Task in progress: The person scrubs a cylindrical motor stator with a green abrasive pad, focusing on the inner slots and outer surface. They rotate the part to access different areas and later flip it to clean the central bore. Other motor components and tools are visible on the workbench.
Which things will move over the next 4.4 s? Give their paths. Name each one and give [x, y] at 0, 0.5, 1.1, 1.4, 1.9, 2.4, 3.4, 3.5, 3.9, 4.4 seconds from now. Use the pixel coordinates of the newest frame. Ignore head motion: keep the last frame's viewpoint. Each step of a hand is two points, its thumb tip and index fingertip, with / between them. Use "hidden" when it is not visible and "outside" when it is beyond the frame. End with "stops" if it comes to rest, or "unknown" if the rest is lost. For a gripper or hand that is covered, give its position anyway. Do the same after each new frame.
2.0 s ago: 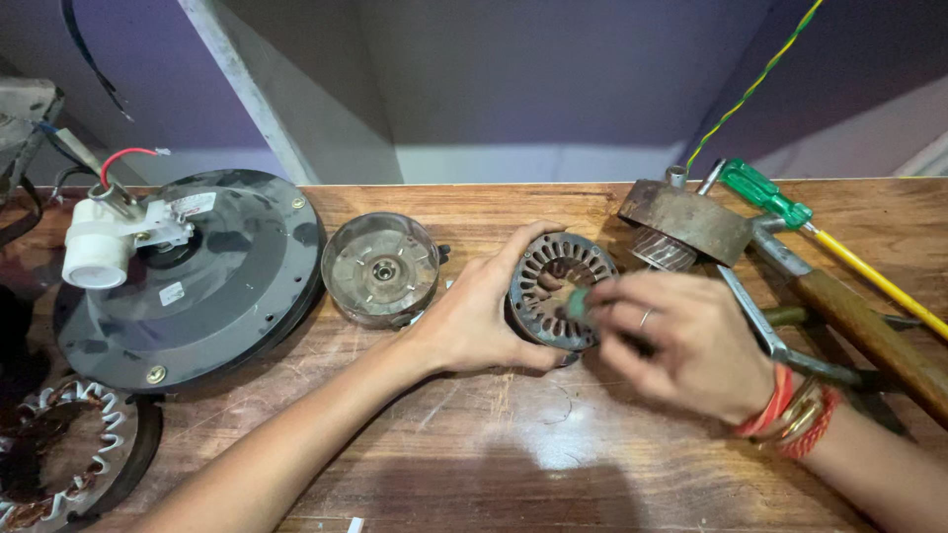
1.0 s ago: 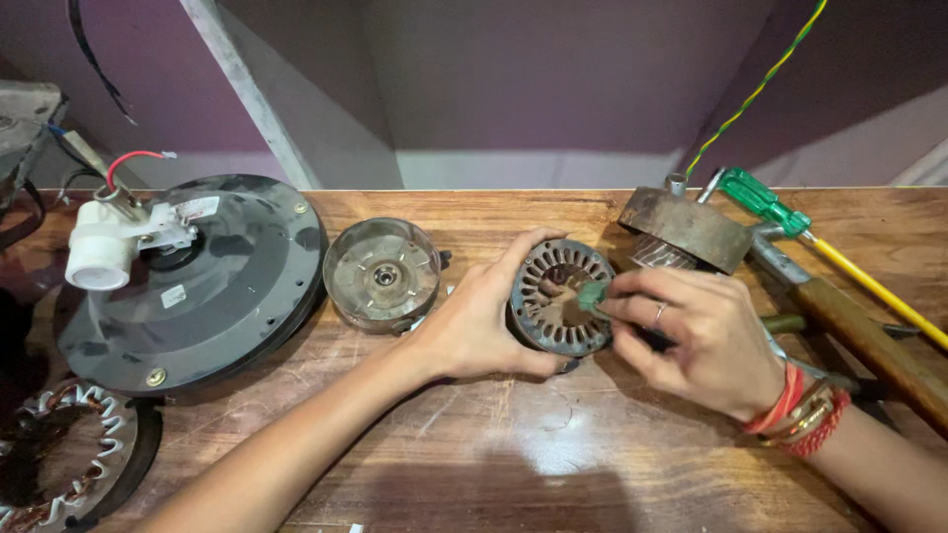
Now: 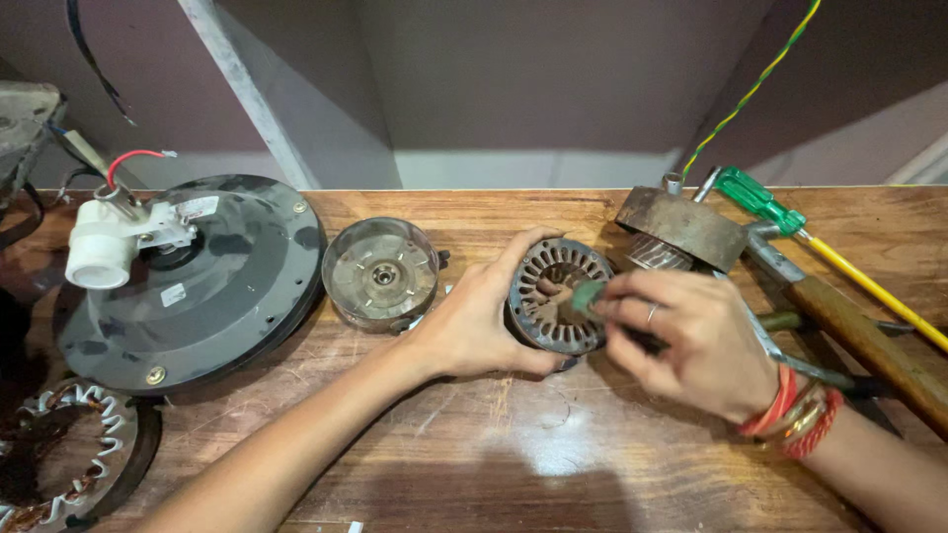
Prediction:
green abrasive pad: [595, 305] [570, 340] [573, 345] [577, 334] [587, 315] [586, 322] [586, 320] [572, 343] [578, 333] [590, 315]
right hand: [602, 336]/[596, 316] [599, 361]/[591, 344] [596, 360]/[590, 344] [605, 353]/[595, 334] [607, 346]/[595, 323] [605, 348]/[597, 325] [608, 349]/[601, 325] [601, 367]/[594, 344] [603, 359]/[596, 337] [605, 344]/[601, 322]

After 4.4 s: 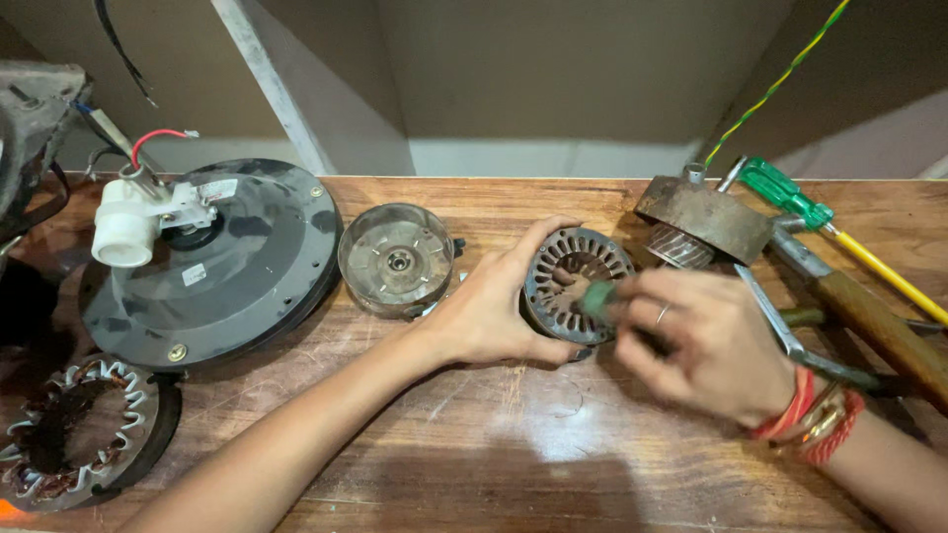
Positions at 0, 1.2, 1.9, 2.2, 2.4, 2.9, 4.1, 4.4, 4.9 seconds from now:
green abrasive pad: [606, 306] [598, 310] [609, 297] [605, 305] [590, 325] [602, 308] [594, 317] [609, 299] [590, 326]
right hand: [620, 336]/[617, 313] [619, 344]/[608, 320] [622, 329]/[623, 309] [621, 342]/[616, 320] [617, 349]/[617, 334] [623, 343]/[617, 320] [617, 339]/[613, 319] [628, 331]/[627, 312] [617, 351]/[615, 333]

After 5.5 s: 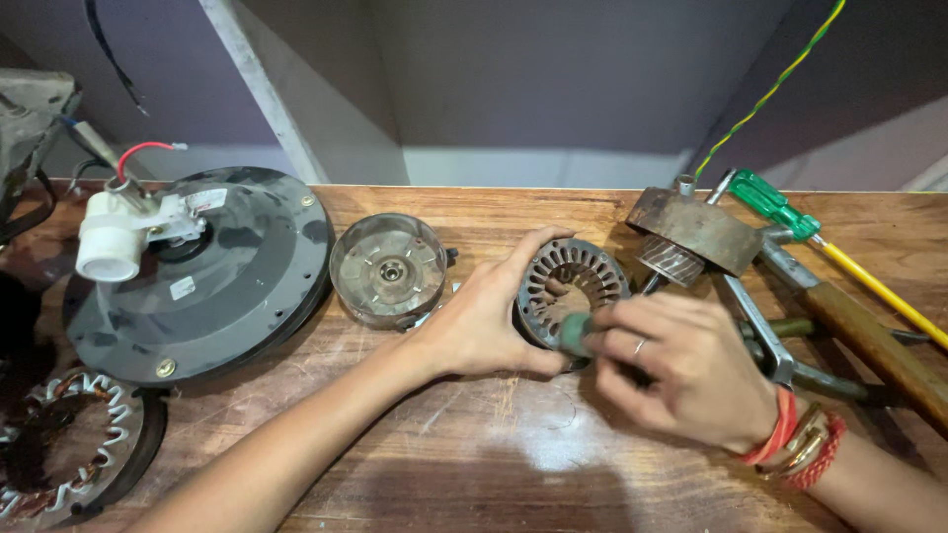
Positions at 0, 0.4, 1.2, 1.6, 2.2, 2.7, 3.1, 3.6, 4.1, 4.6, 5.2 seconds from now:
green abrasive pad: [582, 338] [579, 342] [596, 314] [604, 306] [598, 311] [581, 342] [577, 339] [603, 310] [584, 330] [592, 324] [608, 304]
right hand: [607, 359]/[600, 341] [604, 373]/[603, 351] [609, 350]/[605, 328] [615, 342]/[616, 321] [608, 350]/[604, 328] [608, 360]/[604, 344] [601, 348]/[604, 345] [616, 343]/[610, 319] [605, 350]/[608, 344] [608, 348]/[609, 333] [618, 336]/[622, 318]

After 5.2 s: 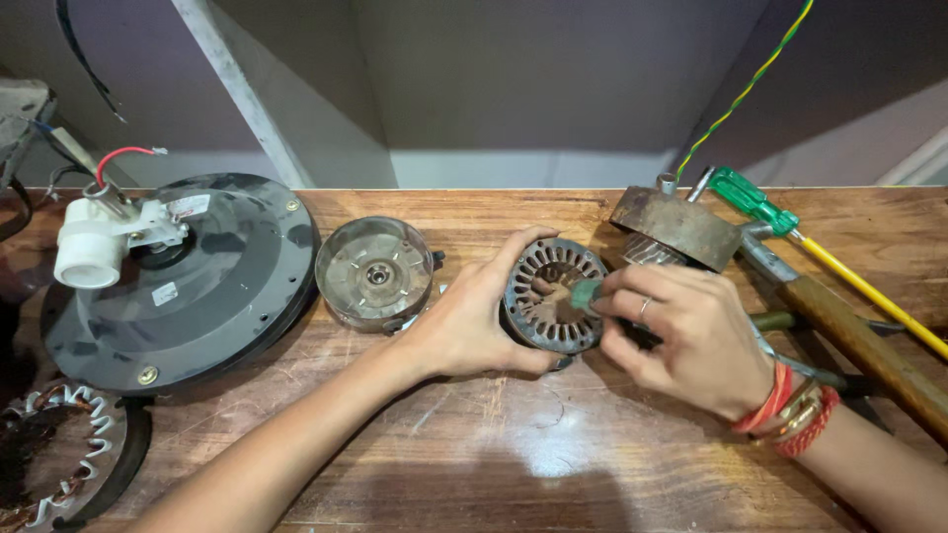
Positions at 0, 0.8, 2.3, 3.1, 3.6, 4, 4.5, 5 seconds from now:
green abrasive pad: [594, 302] [568, 343] [591, 306] [563, 339] [579, 316] [566, 342] [592, 304] [569, 342]
right hand: [604, 334]/[608, 316] [595, 362]/[592, 344] [599, 341]/[598, 319] [591, 360]/[589, 343] [594, 348]/[591, 321] [596, 365]/[592, 346] [602, 339]/[609, 320] [596, 364]/[594, 343]

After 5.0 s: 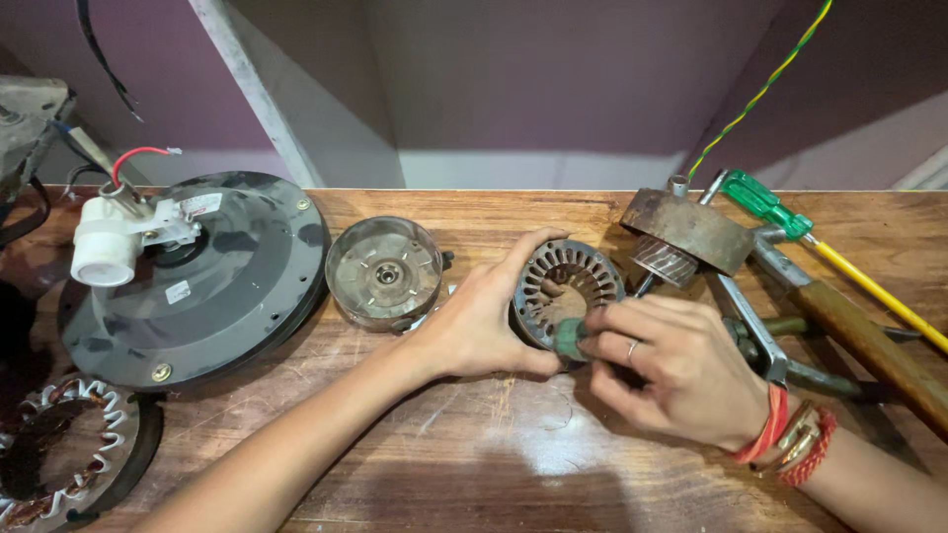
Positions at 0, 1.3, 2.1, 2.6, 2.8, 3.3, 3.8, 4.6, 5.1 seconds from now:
green abrasive pad: [578, 343] [580, 321] [597, 311] [625, 319] [600, 346] [602, 349] [609, 318] [588, 350] [610, 316]
left hand: [558, 370]/[563, 233] [562, 353]/[522, 215] [547, 377]/[566, 233] [558, 377]/[561, 224] [561, 376]/[563, 228] [563, 376]/[569, 233] [558, 375]/[567, 241] stops
right hand: [604, 366]/[603, 345] [604, 346]/[591, 320] [607, 333]/[588, 297] [628, 327]/[599, 322] [614, 347]/[591, 348] [619, 338]/[598, 332] [615, 328]/[594, 304] [607, 346]/[579, 325] [619, 323]/[595, 297]

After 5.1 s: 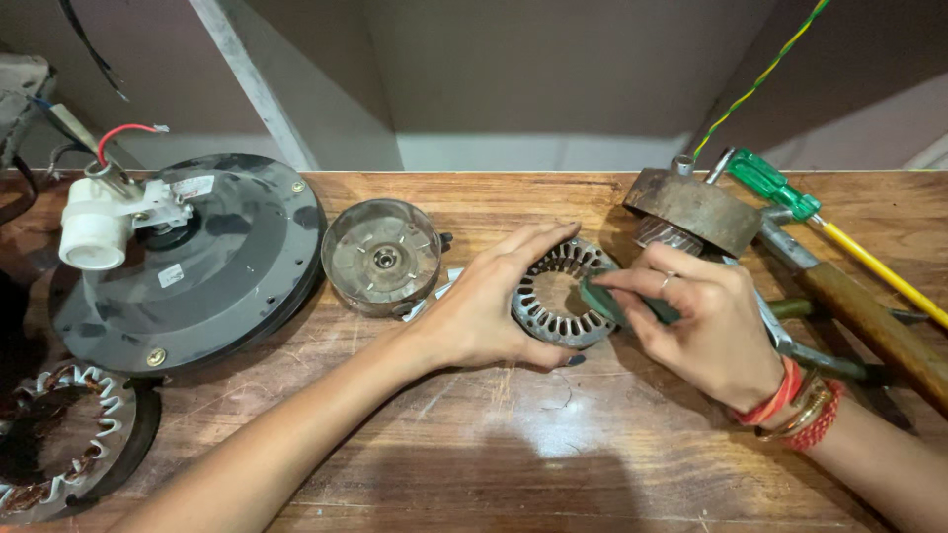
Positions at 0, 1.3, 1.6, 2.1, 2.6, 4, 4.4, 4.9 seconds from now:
slotted cylindrical motor stator: [566, 293] [568, 292] [568, 292] [567, 291] [562, 262] [566, 280] [560, 269] [568, 253]
green abrasive pad: [613, 301] [614, 301] [612, 302] [580, 336] [606, 295] [590, 317] [577, 311] [579, 295]
left hand: [564, 365]/[573, 227] [562, 361]/[572, 225] [565, 362]/[572, 227] [564, 362]/[577, 223] [562, 331]/[583, 197] [561, 356]/[554, 188] [534, 255]/[571, 195] [582, 225]/[613, 220]
right hand: [623, 307]/[598, 281] [617, 309]/[595, 286] [615, 308]/[593, 287] [598, 333]/[574, 315] [621, 336]/[576, 255] [587, 362]/[554, 276] [594, 362]/[549, 273] [582, 335]/[563, 277]

